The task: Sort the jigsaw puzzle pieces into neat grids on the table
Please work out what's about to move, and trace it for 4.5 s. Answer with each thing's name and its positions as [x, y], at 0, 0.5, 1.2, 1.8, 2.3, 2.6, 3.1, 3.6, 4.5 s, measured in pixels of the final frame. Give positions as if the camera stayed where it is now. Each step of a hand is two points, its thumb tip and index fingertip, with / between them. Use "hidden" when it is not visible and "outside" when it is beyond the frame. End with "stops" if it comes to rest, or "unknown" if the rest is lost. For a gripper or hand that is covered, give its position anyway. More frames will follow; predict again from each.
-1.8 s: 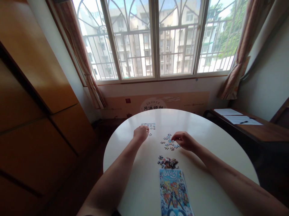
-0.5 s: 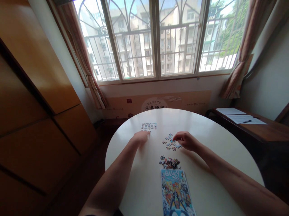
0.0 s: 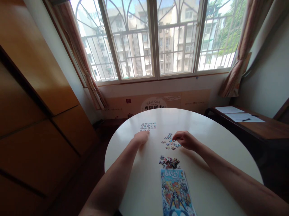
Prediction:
small blue jigsaw piece: [162, 157] [162, 157] [162, 157] [162, 157] [163, 156] [158, 145] [152, 138] [151, 136] [151, 133]
left hand: [147, 135]/[149, 133] [142, 134]/[145, 127] [145, 136]/[148, 130] [159, 144]/[156, 145] [162, 156]/[156, 151] [157, 144]/[154, 144] [148, 134]/[150, 135] [151, 138]/[154, 134] [151, 136]/[153, 132]
right hand: [177, 139]/[173, 142] [177, 139]/[173, 142] [178, 139]/[173, 141] [178, 141]/[173, 143] [175, 145]/[171, 147] stops

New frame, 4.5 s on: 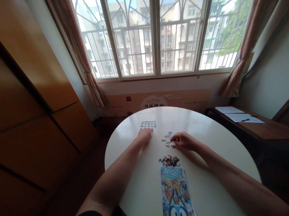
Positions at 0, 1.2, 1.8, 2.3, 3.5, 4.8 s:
small multicoloured jigsaw piece: [161, 160] [161, 160] [161, 160] [161, 160] [161, 157] [152, 135]
left hand: [151, 134]/[153, 130] [151, 132]/[153, 131] [159, 141]/[157, 142] [159, 158]/[157, 152] [160, 157]/[157, 152] [151, 136]/[154, 136]

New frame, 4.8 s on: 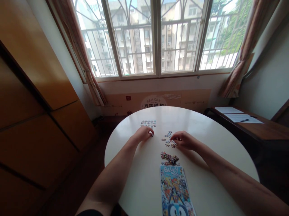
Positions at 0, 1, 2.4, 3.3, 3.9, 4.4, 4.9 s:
small multicoloured jigsaw piece: [152, 134] [154, 135] [154, 131] [155, 133] [155, 130] stops

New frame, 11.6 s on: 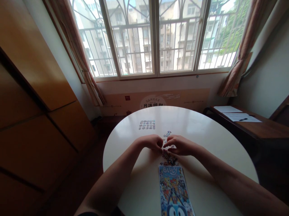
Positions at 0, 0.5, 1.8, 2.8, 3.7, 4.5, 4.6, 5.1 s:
colourful jigsaw piece: [164, 150] [164, 151] [177, 138] stops
small patterned jigsaw piece: hidden hidden [162, 152] [162, 151] [161, 148] [145, 135] [140, 136] [137, 133]
left hand: [162, 153]/[160, 150] [162, 153]/[160, 150] [161, 153]/[159, 149] [159, 150]/[158, 148] [160, 150]/[161, 148] [146, 136]/[145, 135] [140, 136]/[140, 134] [136, 133]/[136, 131]
right hand: [170, 151]/[163, 150] [168, 151]/[165, 153] [179, 138]/[177, 138] [180, 134]/[176, 133] [179, 136]/[174, 136] stops

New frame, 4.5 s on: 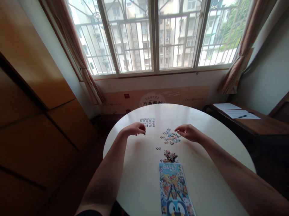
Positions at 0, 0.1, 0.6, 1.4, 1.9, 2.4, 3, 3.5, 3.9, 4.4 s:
small patterned jigsaw piece: [144, 133] [139, 134] [136, 131] [137, 130] [138, 129] [138, 129] [138, 129] hidden hidden hidden
small pale blue jigsaw piece: [158, 148] [158, 148] [158, 148] [158, 148] [158, 148] [158, 148] [153, 144] [142, 134] stops
left hand: [145, 134]/[144, 133] [139, 134]/[139, 132] [135, 131]/[135, 129] [136, 131]/[137, 131] [137, 130]/[137, 130] [154, 139]/[155, 139] [153, 145]/[152, 144] [141, 132]/[140, 132] [141, 134]/[142, 132] [141, 133]/[143, 131]

